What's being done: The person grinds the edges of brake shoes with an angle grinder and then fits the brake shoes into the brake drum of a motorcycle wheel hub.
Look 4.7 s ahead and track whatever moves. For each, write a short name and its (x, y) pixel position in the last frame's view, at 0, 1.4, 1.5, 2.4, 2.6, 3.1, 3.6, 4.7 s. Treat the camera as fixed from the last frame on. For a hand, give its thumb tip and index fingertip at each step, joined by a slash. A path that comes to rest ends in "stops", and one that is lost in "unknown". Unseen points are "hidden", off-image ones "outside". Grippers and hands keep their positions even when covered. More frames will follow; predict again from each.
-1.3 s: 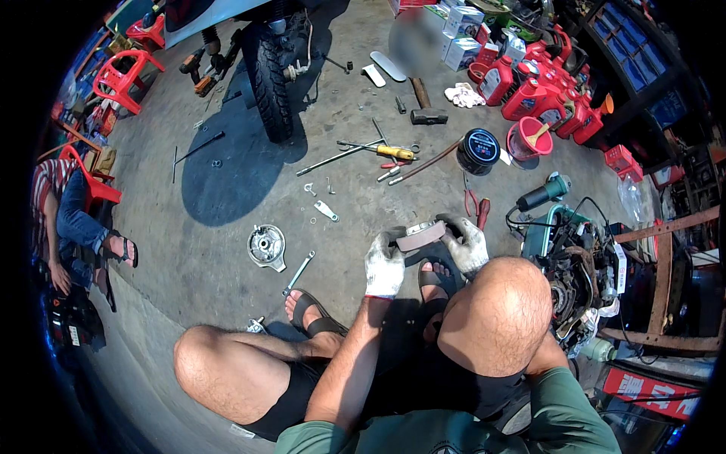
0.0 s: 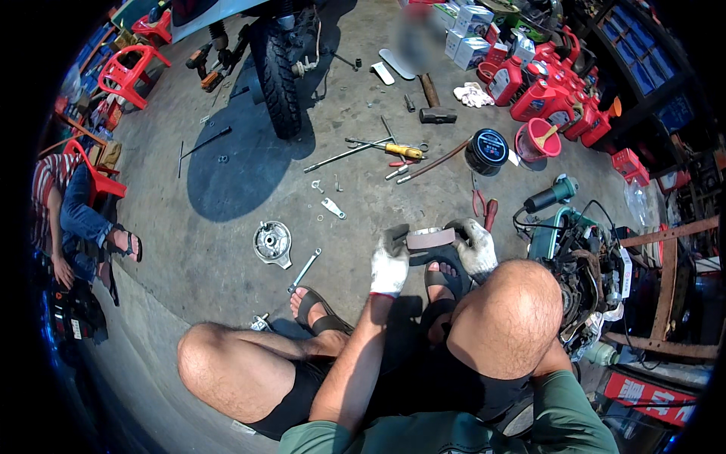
pair of curved brake shoes: (430, 238) (438, 242) (439, 242) (444, 241) (445, 240) (436, 241) (429, 246) (432, 180)
left hand: (403, 244)/(403, 227) (419, 253)/(420, 238) (420, 253)/(421, 238) (424, 253)/(429, 236) (422, 254)/(427, 237) (415, 250)/(415, 239) (410, 257)/(411, 243) (387, 236)/(382, 230)
right hand: (454, 240)/(452, 227) (454, 237)/(453, 225) (455, 235)/(454, 224) (448, 239)/(448, 230) (454, 233)/(455, 225) (456, 236)/(457, 225) (451, 246)/(449, 232) (451, 163)/(452, 152)

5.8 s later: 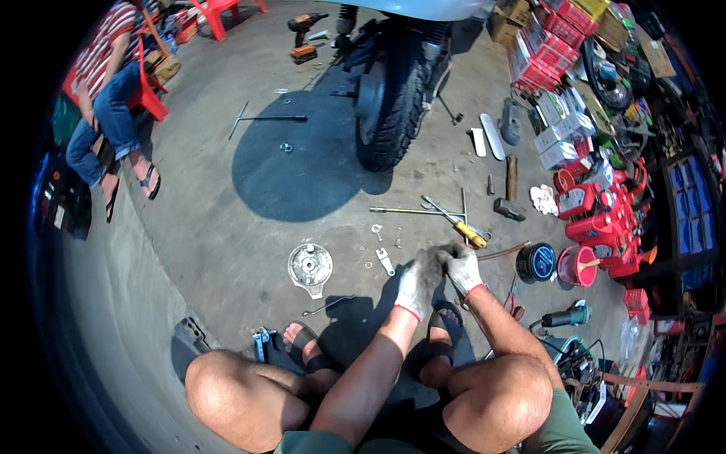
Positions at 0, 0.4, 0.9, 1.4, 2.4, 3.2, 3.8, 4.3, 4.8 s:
dirty white work glove: hidden hidden hidden (447, 293) (419, 302) (421, 310) stops
left hand: (419, 248)/(439, 246) (438, 280)/(450, 267) (470, 299)/(461, 282) (459, 282)/(454, 265) (334, 114)/(348, 119) (334, 93)/(345, 108) (334, 76)/(347, 92) (336, 73)/(352, 89) (341, 122)/(346, 112)
right hand: (437, 252)/(436, 252) (458, 252)/(455, 248) (468, 251)/(468, 257) (461, 248)/(456, 255) (441, 281)/(435, 279) (434, 293)/(430, 292) stops

